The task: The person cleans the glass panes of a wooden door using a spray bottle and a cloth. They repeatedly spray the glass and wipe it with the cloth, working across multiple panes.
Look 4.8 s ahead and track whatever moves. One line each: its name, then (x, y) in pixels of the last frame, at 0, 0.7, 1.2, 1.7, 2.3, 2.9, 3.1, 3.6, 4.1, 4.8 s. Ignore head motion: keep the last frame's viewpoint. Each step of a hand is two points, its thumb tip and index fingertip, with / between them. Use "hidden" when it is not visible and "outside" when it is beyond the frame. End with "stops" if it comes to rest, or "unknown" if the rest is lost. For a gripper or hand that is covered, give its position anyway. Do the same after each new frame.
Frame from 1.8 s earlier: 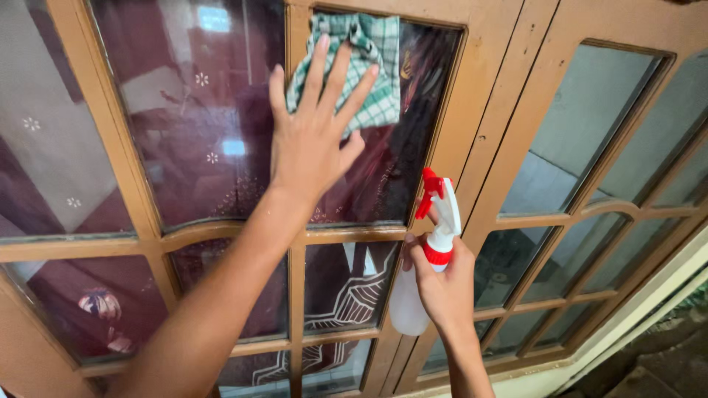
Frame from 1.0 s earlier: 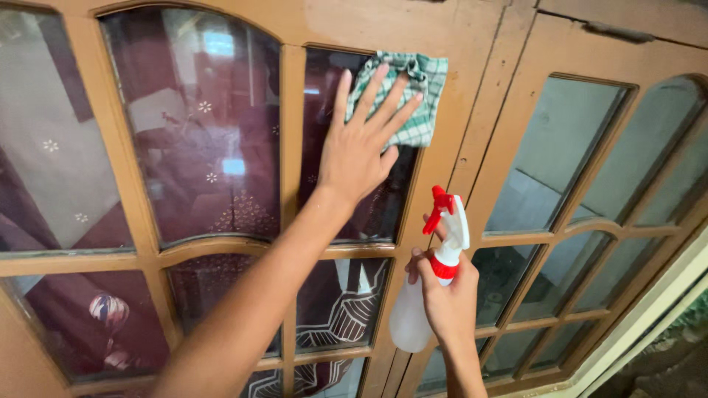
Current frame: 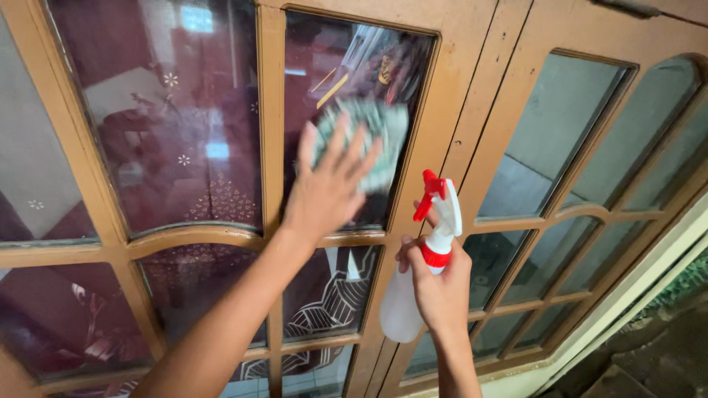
green and white checkered cloth: (360, 144) (370, 78) (419, 84) (419, 85) (334, 75) (392, 115) (386, 130) (380, 149) (401, 109) (406, 86)
white spray bottle with red trigger: (420, 265) (446, 261) (446, 263) (439, 262) stops
left hand: (363, 196)/(378, 140) (363, 131)/(388, 70) (406, 131)/(439, 77) (394, 130)/(437, 78) (346, 129)/(339, 66) (389, 162)/(409, 113) (384, 173)/(403, 127) (378, 190)/(400, 144) (398, 157)/(415, 101) (404, 130)/(420, 81)
right hand: (406, 240)/(418, 208) (436, 235)/(449, 205) (432, 236)/(444, 209) (426, 234)/(442, 205) (422, 236)/(438, 203) stops

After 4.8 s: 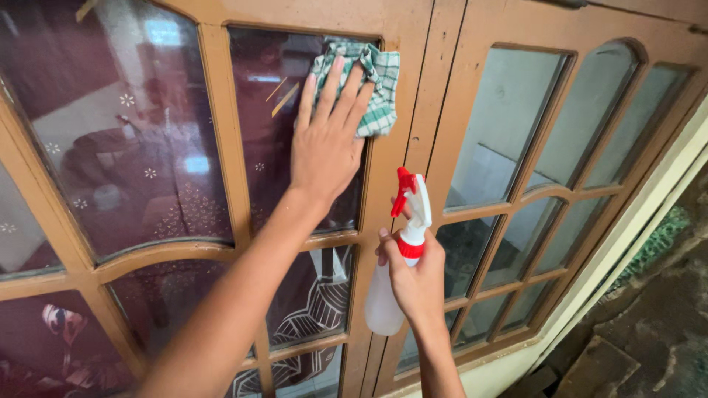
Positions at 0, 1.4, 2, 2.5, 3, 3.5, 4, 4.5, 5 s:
green and white checkered cloth: (356, 88) (272, 75) (333, 75) (344, 213) (318, 226) (223, 272) (146, 267) (180, 274) (273, 236)
white spray bottle with red trigger: (400, 259) (378, 265) (397, 260) (396, 265) (374, 281) (282, 299) (210, 314) (145, 338) (90, 318)
left hand: (360, 131)/(368, 83) (282, 132)/(273, 52) (329, 131)/(346, 63) (329, 245)/(352, 200) (310, 242)/(312, 232) (224, 276)/(238, 262) (156, 266)/(147, 239) (123, 272)/(143, 258) (78, 275)/(96, 261)
right hand: (383, 233)/(399, 202) (356, 244)/(368, 214) (380, 234)/(394, 204) (388, 241)/(393, 213) (367, 261)/(354, 231) (280, 265)/(248, 257) (185, 301)/(191, 283) (157, 337)/(167, 274) (288, 230)/(308, 216)

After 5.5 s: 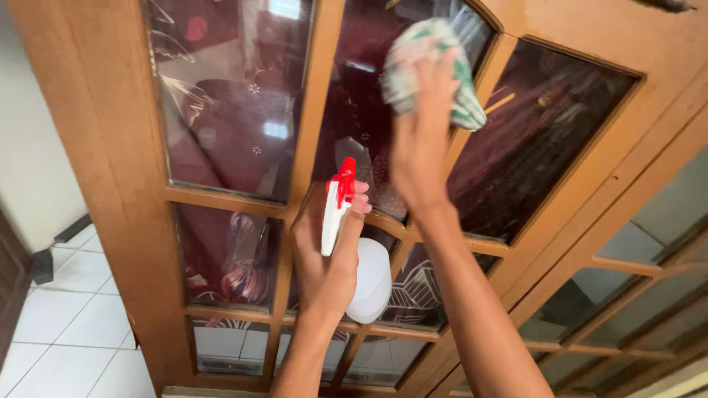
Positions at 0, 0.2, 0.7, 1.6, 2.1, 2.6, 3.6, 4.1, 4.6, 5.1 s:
green and white checkered cloth: (431, 73) (370, 152) (393, 66) (393, 126) (389, 57) (430, 153) (391, 68) (353, 179) (419, 116) (441, 72)
white spray bottle with red trigger: (356, 245) (329, 241) (292, 238) (307, 248) (313, 248) (324, 251) (300, 245) (295, 239) (302, 225) (306, 218)
left hand: (357, 206)/(360, 191) (327, 197)/(328, 181) (297, 188)/(297, 175) (318, 196)/(315, 180) (321, 199)/(319, 183) (337, 201)/(334, 187) (307, 194)/(304, 178) (307, 199)/(296, 186) (311, 196)/(301, 183) (319, 195)/(313, 182)
right hand: (409, 106)/(420, 64) (346, 200)/(327, 173) (356, 114)/(355, 53) (367, 161)/(360, 111) (355, 96)/(361, 33) (397, 185)/(397, 139) (349, 111)/(364, 41) (331, 220)/(314, 177) (382, 153)/(393, 103) (415, 107)/(427, 55)

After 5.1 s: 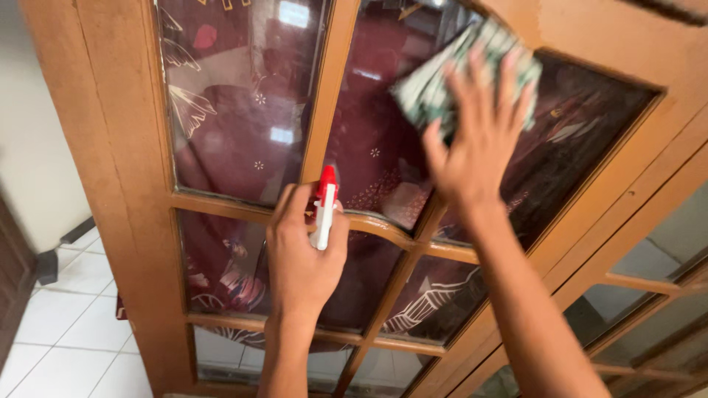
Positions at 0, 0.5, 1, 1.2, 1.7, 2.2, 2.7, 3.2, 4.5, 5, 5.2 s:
green and white checkered cloth: (467, 80) (438, 204) (427, 51) (388, 44) (412, 66) (451, 119) (431, 80) (372, 161) (424, 224) (492, 234) (519, 238)
white spray bottle with red trigger: (323, 227) (332, 228) (324, 242) (311, 242) (323, 238) (338, 238) (342, 249) (297, 252) (323, 254) (356, 276) (361, 287)
left hand: (338, 203)/(331, 190) (344, 205)/(339, 192) (340, 211)/(334, 200) (327, 207)/(321, 199) (338, 207)/(332, 195) (356, 217)/(350, 202) (360, 216)/(355, 202) (313, 212)/(309, 198) (332, 217)/(334, 198) (376, 235)/(374, 225) (388, 243)/(379, 233)
right hand: (438, 115)/(452, 62) (414, 227)/(422, 189) (390, 71)/(434, 9) (357, 90)/(370, 22) (390, 123)/(380, 54) (422, 167)/(440, 104) (382, 118)/(417, 54) (343, 199)/(342, 142) (433, 229)/(434, 207) (506, 241)/(494, 228) (548, 247)/(533, 228)

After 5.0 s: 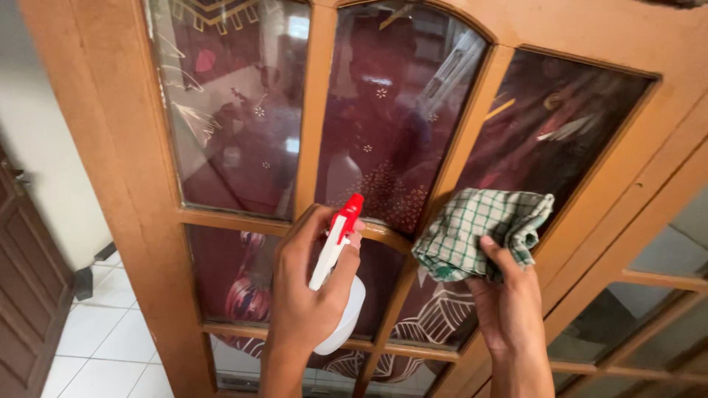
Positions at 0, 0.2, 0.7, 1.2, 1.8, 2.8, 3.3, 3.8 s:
green and white checkered cloth: (482, 232) (509, 235) (534, 222) (403, 143) (349, 89) (370, 65) (362, 47) (426, 60)
white spray bottle with red trigger: (336, 279) (343, 289) (340, 287) (329, 280) (306, 279) (292, 286) (311, 290) (320, 293)
left hand: (354, 239)/(353, 228) (367, 245)/(359, 236) (354, 238)/(353, 213) (342, 234)/(342, 212) (319, 233)/(319, 216) (306, 229)/(305, 221) (326, 240)/(325, 220) (337, 241)/(337, 217)
right hand: (494, 238)/(485, 225) (537, 242)/(523, 224) (562, 229)/(546, 197) (380, 198)/(376, 136) (320, 131)/(332, 68) (385, 109)/(389, 38) (330, 95)/(357, 8) (416, 106)/(449, 30)

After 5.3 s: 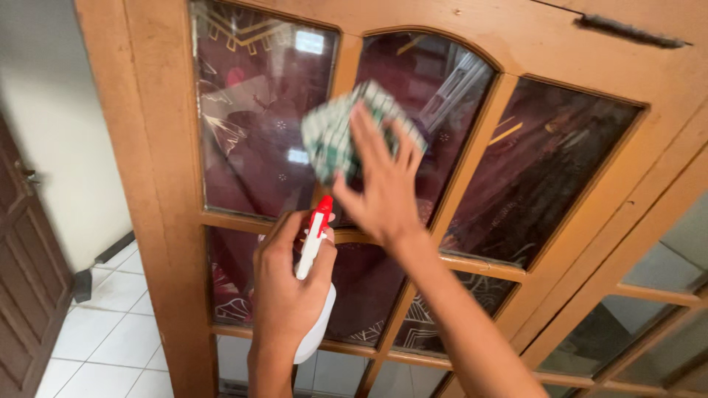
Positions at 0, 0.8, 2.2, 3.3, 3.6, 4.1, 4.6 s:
green and white checkered cloth: (360, 133) (434, 109) (390, 82) (408, 147) (401, 235) (425, 247) (441, 282)
white spray bottle with red trigger: (313, 282) (338, 281) (309, 274) (328, 267) (342, 271) (355, 286) (400, 295)
left hand: (330, 234)/(325, 222) (353, 238)/(352, 222) (324, 228)/(320, 223) (342, 225)/(337, 219) (359, 231)/(355, 218) (380, 251)/(378, 244) (429, 257)/(430, 249)
right hand: (337, 181)/(355, 113) (413, 146)/(431, 87) (348, 113)/(398, 48) (371, 186)/(407, 125) (383, 264)/(381, 222) (446, 234)/(426, 242) (460, 256)/(444, 261)

